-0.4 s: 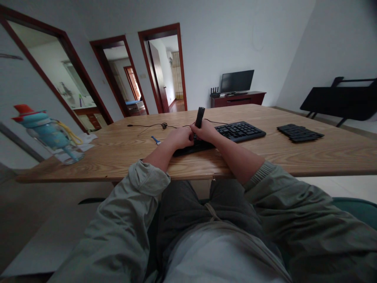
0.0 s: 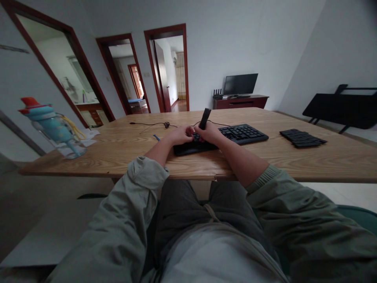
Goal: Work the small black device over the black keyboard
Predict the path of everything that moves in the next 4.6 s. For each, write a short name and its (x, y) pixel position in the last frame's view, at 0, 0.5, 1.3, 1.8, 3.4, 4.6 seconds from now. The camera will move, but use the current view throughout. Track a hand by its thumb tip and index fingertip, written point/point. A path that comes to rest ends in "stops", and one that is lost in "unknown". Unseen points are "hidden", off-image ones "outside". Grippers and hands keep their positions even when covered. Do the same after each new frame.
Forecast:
left hand: (192, 140)/(194, 136) (190, 139)/(192, 140) (196, 144)/(195, 142) (193, 143)/(195, 142) (189, 135)/(185, 135) (185, 132)/(186, 132)
right hand: (194, 129)/(197, 134) (194, 118)/(196, 122) (199, 119)/(201, 130) (199, 122)/(202, 131) (193, 123)/(196, 128) (188, 122)/(190, 128)

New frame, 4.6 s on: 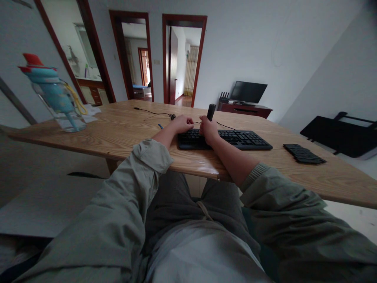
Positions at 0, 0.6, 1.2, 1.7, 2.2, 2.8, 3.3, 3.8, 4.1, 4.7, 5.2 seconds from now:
small black handheld device: (209, 119) (215, 120) (214, 122) (214, 121) (212, 120) (209, 120) (210, 120) (221, 117) (214, 117) (210, 119) (208, 118)
left hand: (193, 126)/(193, 127) (198, 137)/(200, 134) (198, 138)/(201, 139) (199, 139)/(199, 139) (195, 129)/(191, 127) (191, 127)/(191, 126) (190, 128)/(191, 127) (191, 130)/(192, 129) (192, 130)/(192, 129) (194, 134)/(194, 131) (197, 137)/(196, 132)
right hand: (198, 116)/(199, 123) (206, 115)/(207, 128) (206, 123)/(208, 128) (205, 116)/(206, 123) unknown

